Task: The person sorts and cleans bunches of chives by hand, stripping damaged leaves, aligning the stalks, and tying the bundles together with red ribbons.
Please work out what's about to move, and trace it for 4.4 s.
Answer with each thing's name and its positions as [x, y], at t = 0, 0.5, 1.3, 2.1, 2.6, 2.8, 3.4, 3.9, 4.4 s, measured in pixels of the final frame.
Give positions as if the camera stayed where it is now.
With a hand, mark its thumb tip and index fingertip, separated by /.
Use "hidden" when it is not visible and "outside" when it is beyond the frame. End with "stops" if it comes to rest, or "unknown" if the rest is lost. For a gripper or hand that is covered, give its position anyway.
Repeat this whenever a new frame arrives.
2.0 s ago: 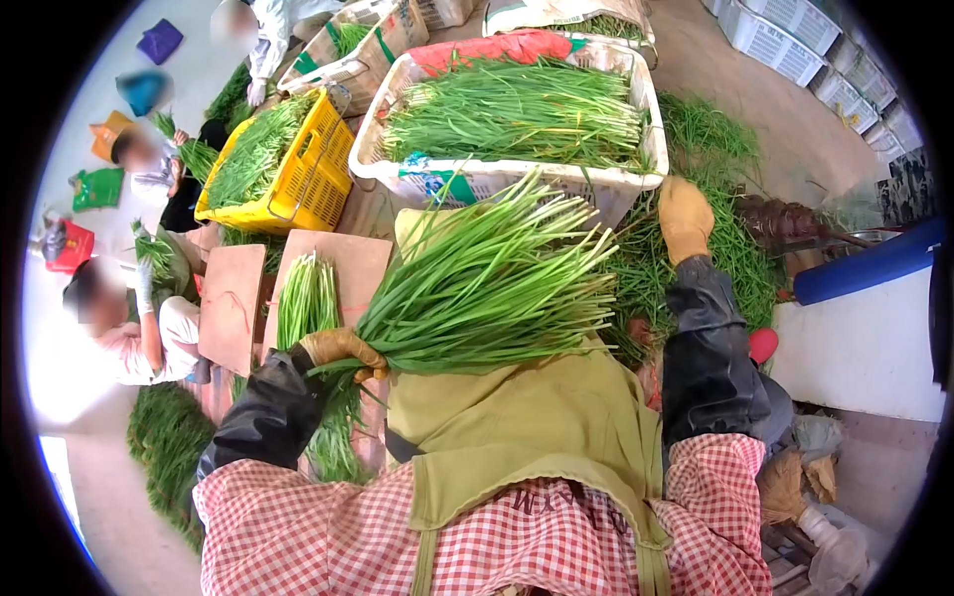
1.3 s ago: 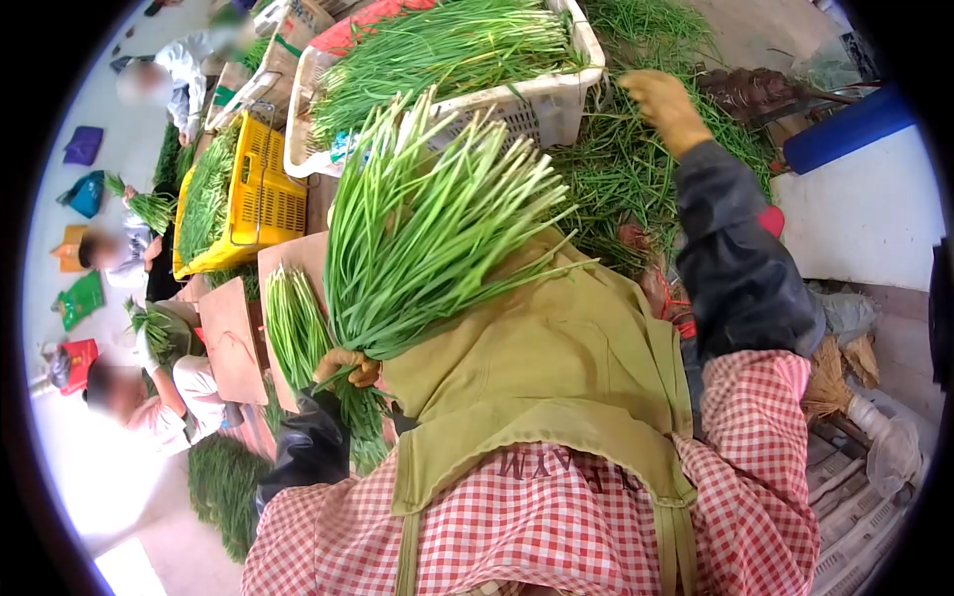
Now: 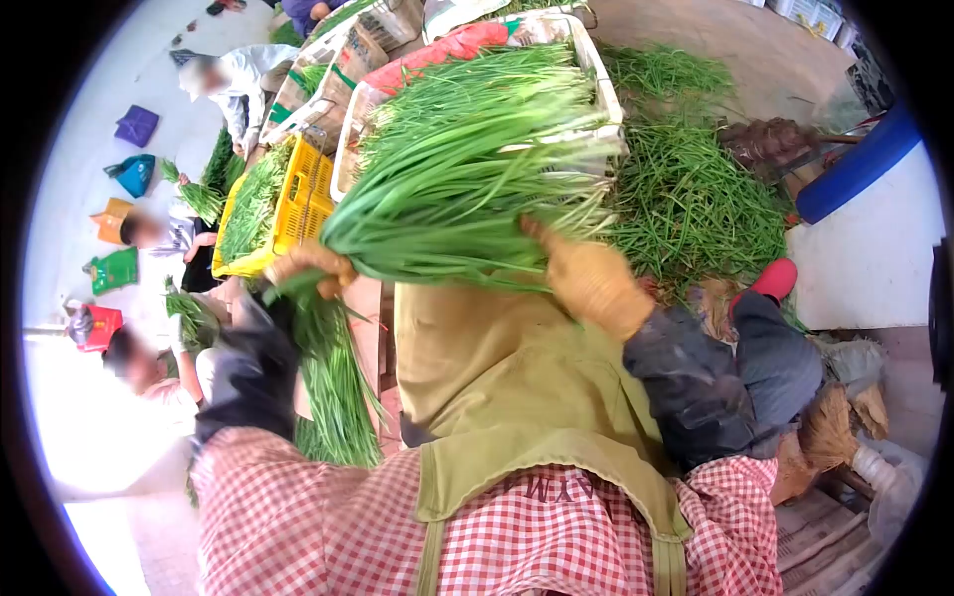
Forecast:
bunch of green chives: [455, 209] [419, 265] [416, 228] [452, 224] [464, 300] [491, 306] [502, 282] [491, 303] [527, 295]
left hand: [343, 267]/[351, 274] [361, 339]/[366, 357] [352, 278]/[359, 278] [346, 297]/[361, 212] [361, 409]/[378, 352] [353, 232]/[364, 196] [460, 244]/[517, 260] [473, 248]/[526, 273] [477, 250]/[518, 260]
right hand: [561, 257]/[539, 225] [517, 276]/[497, 259] [500, 198]/[494, 201] [482, 208]/[447, 221] [525, 151]/[488, 147] [540, 144]/[492, 139] [653, 135]/[643, 151] [499, 207]/[513, 197] [641, 202]/[649, 184]

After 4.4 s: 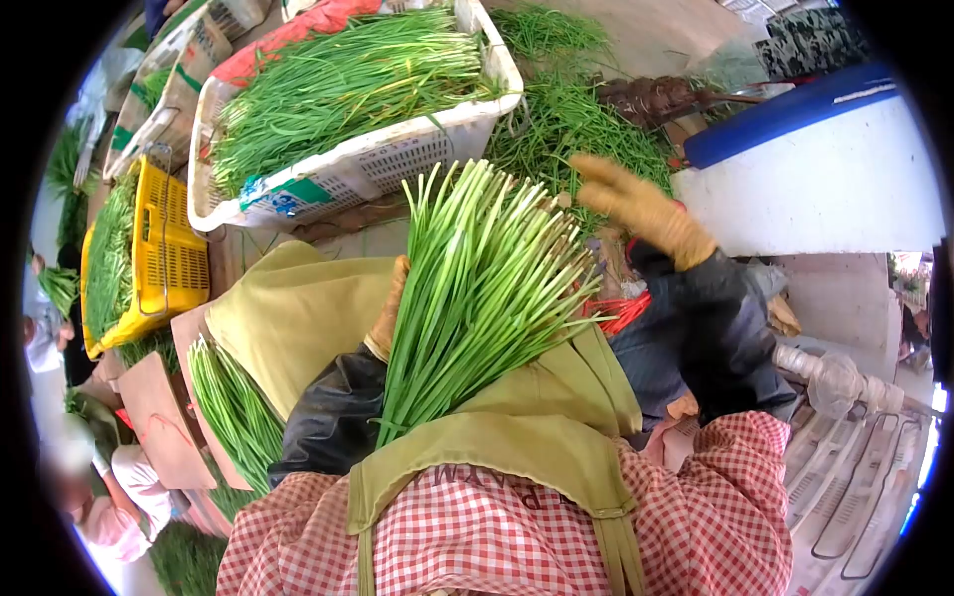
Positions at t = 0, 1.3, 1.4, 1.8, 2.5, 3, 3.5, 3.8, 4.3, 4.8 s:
bunch of green chives: [470, 298] [474, 304] [476, 295] [494, 287] [483, 293] [444, 289] [464, 294] [470, 311] stops
left hand: [400, 259]/[448, 260] [445, 236]/[483, 246] [448, 201]/[509, 216] [469, 204]/[537, 221] [471, 185]/[532, 218] [431, 162]/[512, 182] [425, 214]/[495, 218] [459, 258]/[491, 268] [437, 258]/[476, 263] [433, 254]/[473, 256]
right hand: [591, 186]/[586, 162] [600, 197]/[528, 174] [609, 190]/[532, 172] [631, 115]/[629, 135] [532, 126]/[480, 133] [609, 153]/[541, 144] [526, 166]/[529, 164] [499, 184]/[496, 192] [580, 149]/[572, 129] [538, 243]/[529, 231]

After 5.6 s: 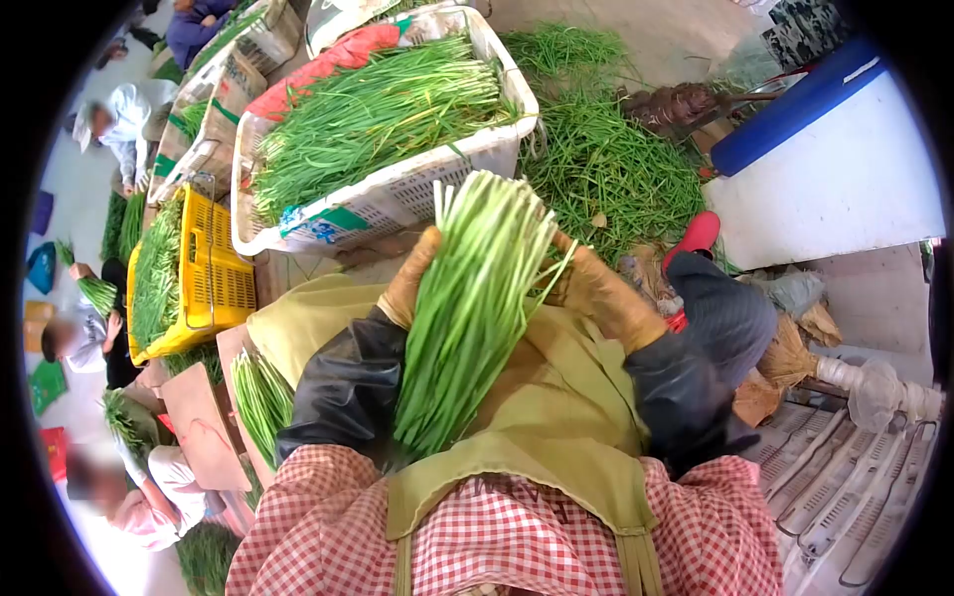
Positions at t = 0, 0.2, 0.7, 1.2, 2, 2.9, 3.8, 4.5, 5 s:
bunch of green chives: [465, 310] [493, 326] [504, 341] [608, 223] [355, 140] [369, 174] [355, 170] [359, 180] [372, 176]
left hand: [430, 232]/[487, 234] [488, 246]/[528, 259] [530, 257]/[552, 275] [330, 221]/[361, 208] [384, 209]/[441, 194] [409, 223]/[428, 220] [429, 242]/[436, 223] [412, 232]/[436, 225] [412, 242]/[433, 237]
right hand: [582, 240]/[543, 229] [566, 214]/[531, 185] [571, 226]/[539, 200] [725, 88]/[725, 83] [394, 246]/[396, 240] [408, 237]/[412, 234] [377, 221]/[367, 195] [372, 112]/[359, 115] [441, 234]/[423, 211]

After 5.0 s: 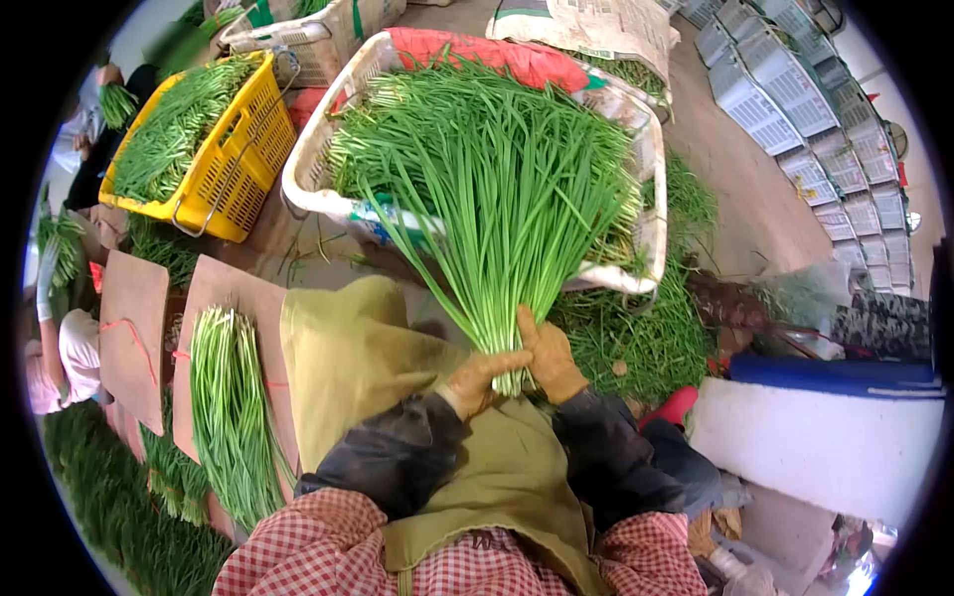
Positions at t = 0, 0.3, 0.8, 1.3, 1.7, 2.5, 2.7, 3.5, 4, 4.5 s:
bunch of green chives: [499, 238] [500, 233] [464, 351] [385, 406] [421, 488] [551, 411] [524, 439] [430, 446] [318, 511] [423, 558]
left hand: [516, 355]/[530, 354] [528, 362]/[531, 357] [270, 371]/[300, 321] [237, 436]/[259, 404] [269, 475]/[312, 448] [394, 339]/[391, 276] [447, 432]/[424, 356] [330, 452]/[391, 410] [310, 508]/[280, 383] [435, 567]/[438, 530]
right hand: [521, 337]/[520, 305] [526, 303]/[502, 307] [633, 244]/[596, 219] [500, 430]/[491, 414] [617, 305]/[591, 250] [597, 332]/[464, 367] [544, 406]/[453, 353] [386, 414]/[383, 392] [235, 533]/[168, 379] [464, 555]/[453, 523]

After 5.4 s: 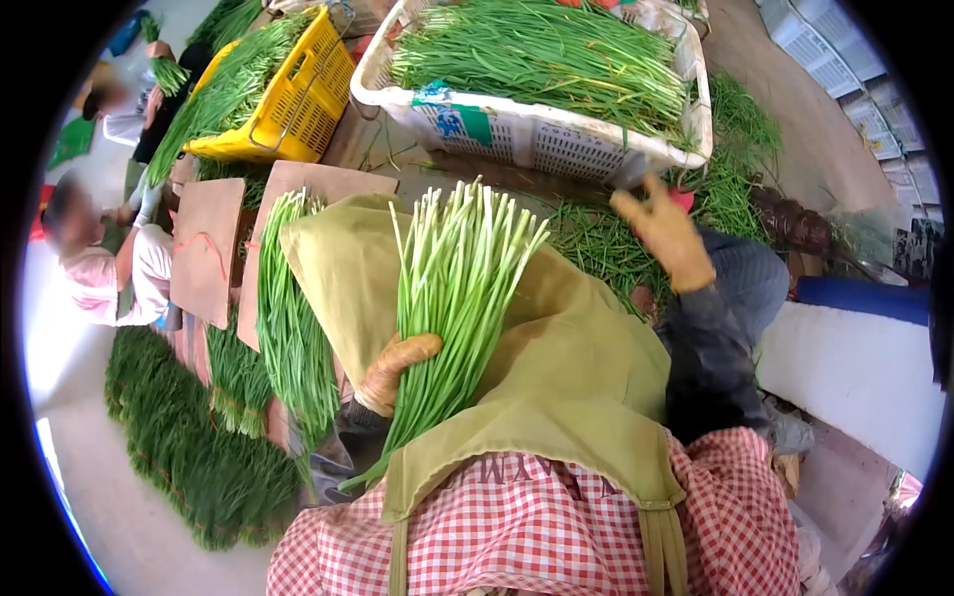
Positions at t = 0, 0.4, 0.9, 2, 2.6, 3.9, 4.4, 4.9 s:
bunch of green chives: [450, 320] [488, 321] [495, 322] [499, 342] [446, 351] [464, 391] stops
left hand: [430, 346]/[449, 322] [486, 332]/[475, 260] [455, 296]/[475, 279] [471, 321]/[495, 311] [337, 323]/[327, 237] [257, 317]/[257, 310] [310, 321]/[293, 302] [310, 320]/[296, 301]
right hand: [623, 196]/[640, 182] [586, 199]/[515, 163] [557, 209]/[505, 157] [495, 298]/[461, 205] [385, 245]/[379, 213] [438, 142]/[445, 159] [277, 241]/[277, 239] [284, 279]/[282, 268]

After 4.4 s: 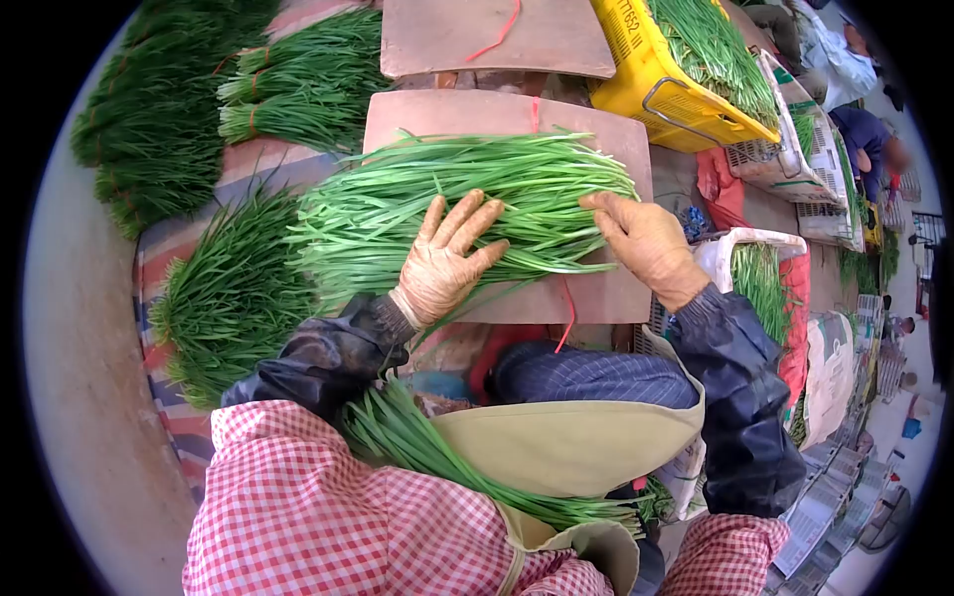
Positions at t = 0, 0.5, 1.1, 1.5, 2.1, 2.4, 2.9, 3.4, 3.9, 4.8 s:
bunch of green chives: [470, 480] [470, 480] [470, 480] [470, 480] [470, 480] [470, 480] [470, 480] [470, 480] [470, 480] [522, 456]
bunch of green chives: [462, 209] [462, 209] [462, 209] [462, 209] [462, 209] [462, 209] [462, 209] [477, 222] [494, 217] [583, 416]
left hand: [474, 266]/[503, 241] [474, 263]/[501, 242] [473, 263]/[496, 240] [472, 266]/[499, 211] [472, 266]/[491, 223] [473, 263]/[492, 219] [563, 184]/[545, 102] [542, 272]/[552, 163] [539, 220]/[546, 149] [568, 551]/[629, 493]
right hand: [600, 216]/[594, 201] [537, 221]/[547, 208] [766, 174]/[763, 174] [582, 205]/[593, 197] [643, 175]/[642, 177] [775, 205]/[772, 206] [571, 307]/[578, 337] [574, 215]/[559, 228] [713, 395]/[698, 389] [656, 525]/[654, 468]

